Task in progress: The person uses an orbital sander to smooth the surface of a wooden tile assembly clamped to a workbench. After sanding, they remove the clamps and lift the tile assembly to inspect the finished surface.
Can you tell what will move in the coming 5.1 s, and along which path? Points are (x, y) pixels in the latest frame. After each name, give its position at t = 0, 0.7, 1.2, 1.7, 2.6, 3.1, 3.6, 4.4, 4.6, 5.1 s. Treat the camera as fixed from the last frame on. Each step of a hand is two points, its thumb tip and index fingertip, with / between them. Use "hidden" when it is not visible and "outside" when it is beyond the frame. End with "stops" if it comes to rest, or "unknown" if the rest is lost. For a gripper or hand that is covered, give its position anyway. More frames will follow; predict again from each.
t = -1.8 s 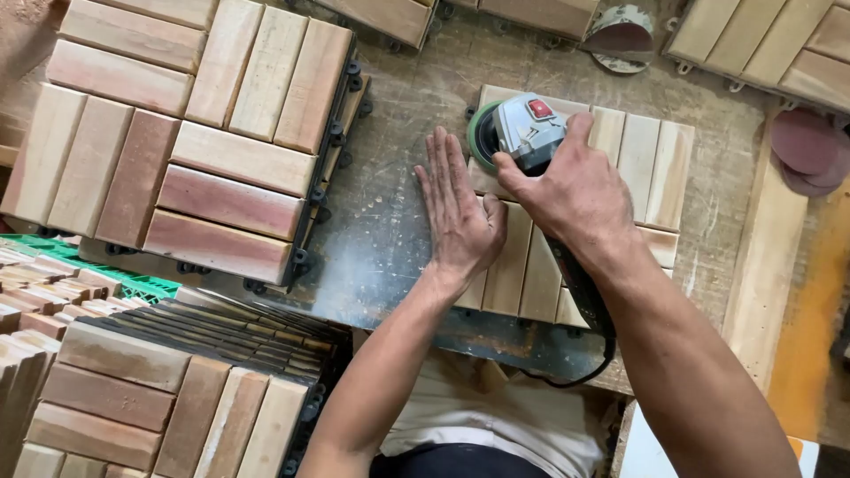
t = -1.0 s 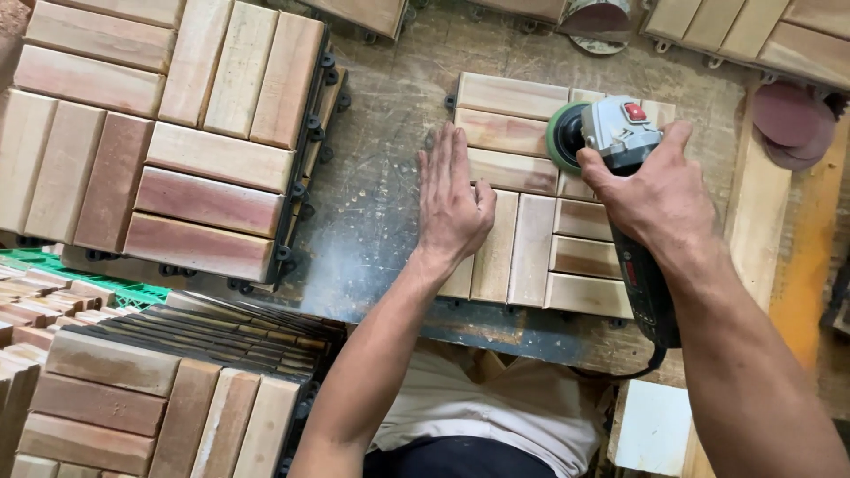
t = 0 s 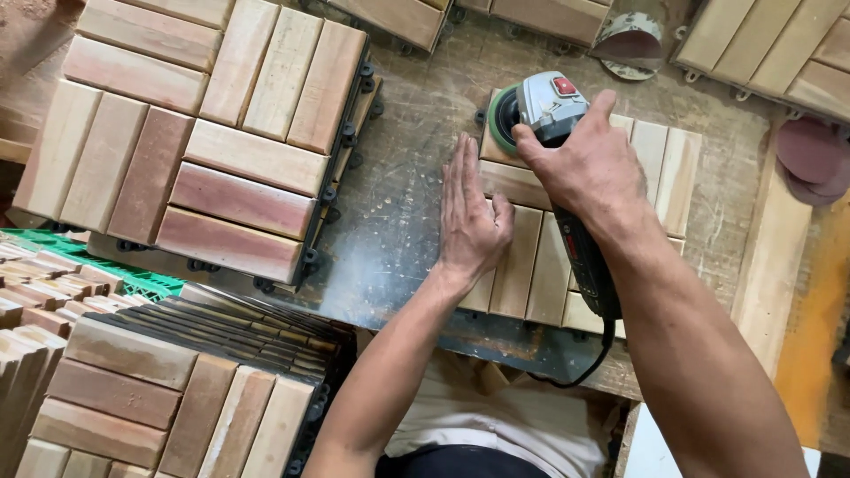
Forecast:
corded power sander with green pad: (559, 135) (570, 135) (584, 137) (596, 140) (613, 144) (621, 147) (639, 154) (644, 209) (616, 206) (548, 194)
left hand: (498, 199)/(473, 140) (500, 200)/(473, 143) (499, 201)/(477, 145) (501, 200)/(480, 145) (501, 199)/(483, 146) (502, 199)/(484, 146) (503, 197)/(485, 147) (501, 198)/(479, 147) (499, 203)/(477, 150) (474, 225)/(440, 174)
right hand: (517, 130)/(592, 115) (529, 125)/(603, 113) (543, 125)/(635, 101) (554, 129)/(631, 117) (571, 132)/(665, 111) (579, 134)/(663, 121) (600, 142)/(678, 135) (603, 193)/(676, 188) (574, 195)/(646, 184) (507, 193)/(572, 169)

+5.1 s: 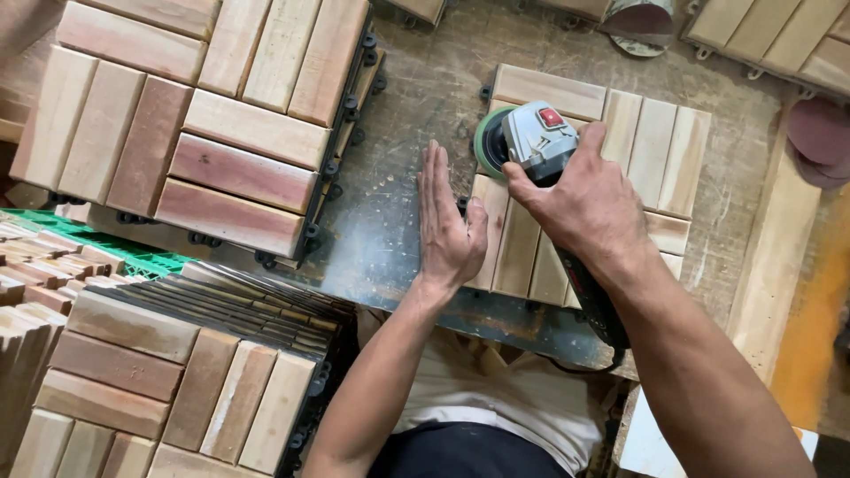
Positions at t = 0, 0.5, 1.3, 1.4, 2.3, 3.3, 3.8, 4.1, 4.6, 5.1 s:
corded power sander with green pad: (551, 170) (555, 195) (555, 203) (558, 203) (614, 210) (665, 225) (699, 237) (711, 239) (755, 244) (690, 222)
left hand: (475, 203)/(441, 149) (482, 201)/(434, 151) (486, 205)/(437, 152) (487, 205)/(439, 151) (510, 201)/(476, 148) (560, 248)/(519, 156) (582, 263)/(557, 173) (584, 253)/(568, 164) (572, 176)/(536, 100) (556, 146)/(522, 87)
right hand: (510, 167)/(576, 144) (515, 190)/(578, 168) (519, 200)/(583, 175) (521, 200)/(585, 176) (579, 201)/(645, 184) (622, 210)/(702, 205) (659, 222)/(732, 229) (670, 220)/(747, 227) (715, 224)/(791, 240) (649, 207)/(733, 205)

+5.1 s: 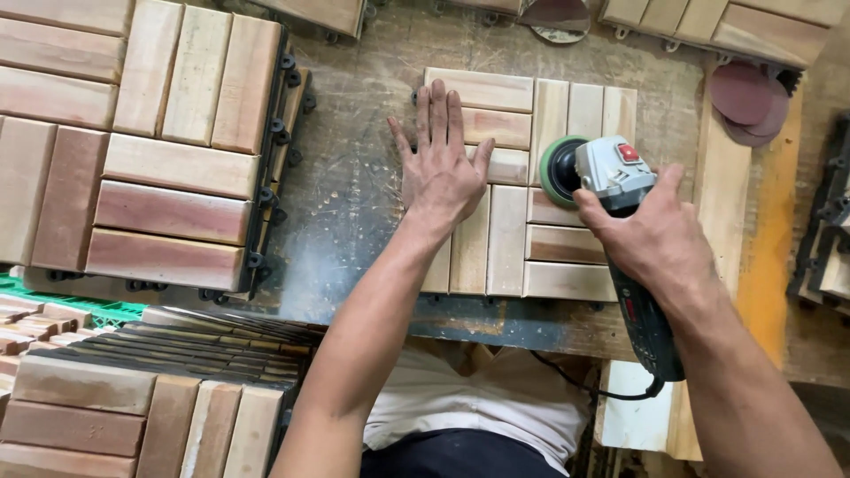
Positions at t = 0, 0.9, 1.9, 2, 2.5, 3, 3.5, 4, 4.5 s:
corded power sander with green pad: (624, 199) (592, 88) (600, 256) (596, 278) (576, 336) (582, 296) (579, 300) (577, 321) (575, 323)
left hand: (494, 141)/(451, 88) (476, 135)/(434, 91) (450, 128)/(424, 96) stops
right hand: (582, 190)/(663, 177) (550, 81)/(632, 67) (560, 256)/(623, 229) (557, 279)/(619, 248) (538, 346)/(598, 300) (543, 304)/(603, 264) (540, 309)/(599, 265) (538, 332)/(600, 280) (536, 334)/(601, 279)

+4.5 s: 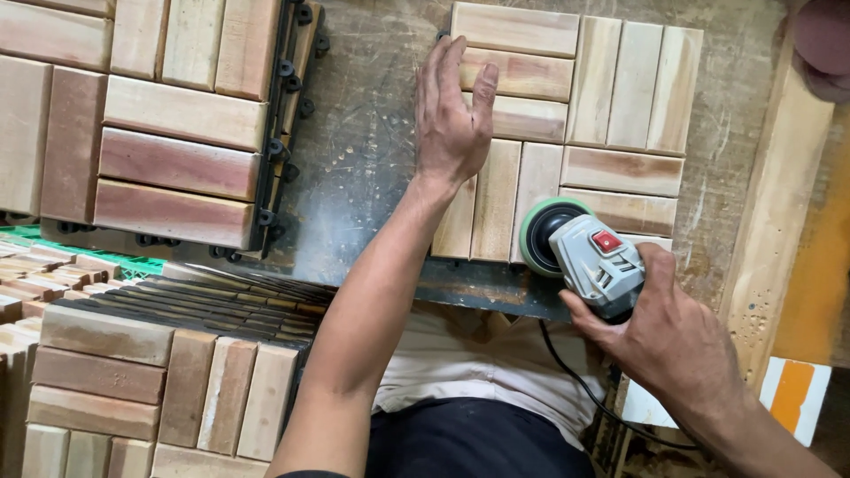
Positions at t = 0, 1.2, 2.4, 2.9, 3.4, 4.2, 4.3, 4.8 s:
corded power sander with green pad: (612, 297) (622, 250) (626, 249) (547, 263) (527, 119) (614, 282) (650, 264) (734, 175)
left hand: (487, 73)/(459, 39) (489, 74)/(463, 40) (485, 77)/(465, 44) (418, 46)/(442, 37) (344, 58)/(396, 43) (448, 89)/(439, 62) (486, 122)/(468, 79) (562, 249)/(548, 173)
right hand: (569, 307)/(647, 250) (580, 255)/(652, 219) (585, 257)/(641, 205) (510, 280)/(560, 205) (483, 126)/(550, 71) (572, 293)/(624, 231) (607, 271)/(673, 218) (691, 159)/(772, 144)

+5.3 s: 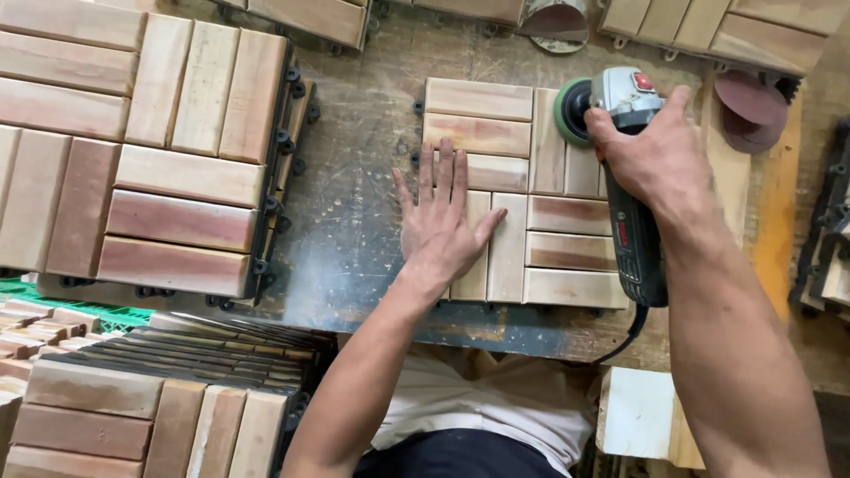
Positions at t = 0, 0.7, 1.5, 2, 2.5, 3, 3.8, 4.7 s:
corded power sander with green pad: (635, 126) (550, 79) (528, 76) (659, 108) (518, 128) (517, 140) (674, 168) (528, 173)
left hand: (510, 213)/(460, 150) (506, 212)/(460, 148) (485, 200)/(440, 147) (485, 200)/(440, 149) (476, 191)/(432, 144) (450, 190)/(416, 147) (495, 201)/(461, 143) (481, 196)/(431, 144)
right hand: (597, 112)/(679, 96) (510, 70)/(579, 55) (486, 68)/(561, 43) (622, 93)/(690, 92) (474, 129)/(544, 97) (481, 138)/(543, 111) (638, 153)/(706, 151) (489, 168)/(553, 137)

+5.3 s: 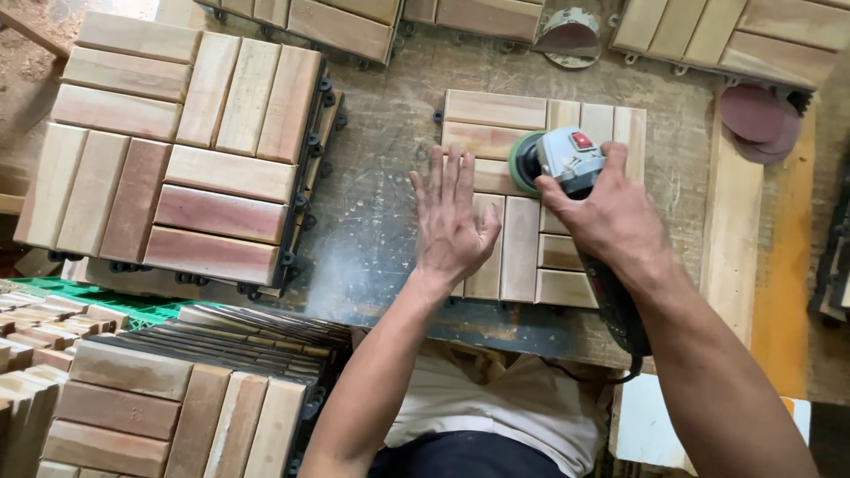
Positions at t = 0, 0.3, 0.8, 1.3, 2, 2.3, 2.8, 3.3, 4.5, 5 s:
corded power sander with green pad: (579, 183) (663, 185) (671, 204) (689, 115) (602, 121) (660, 144) (626, 195) (531, 210) (485, 293) (485, 261)
left hand: (490, 209)/(470, 152) (522, 206)/(493, 146) (558, 185)/(543, 125) (554, 179)/(537, 128) (536, 182)/(501, 137) (528, 267)/(493, 208) (485, 253)/(447, 205) (472, 288)/(438, 245) (374, 280)/(360, 248) (373, 284)/(360, 252)
right hand: (537, 181)/(603, 154) (628, 170)/(697, 160) (634, 190)/(694, 184) (653, 101)/(721, 101) (565, 111)/(637, 95) (619, 134)/(692, 124) (586, 184)/(656, 167) (498, 212)/(553, 178) (456, 313)/(494, 249) (451, 273)/(496, 217)

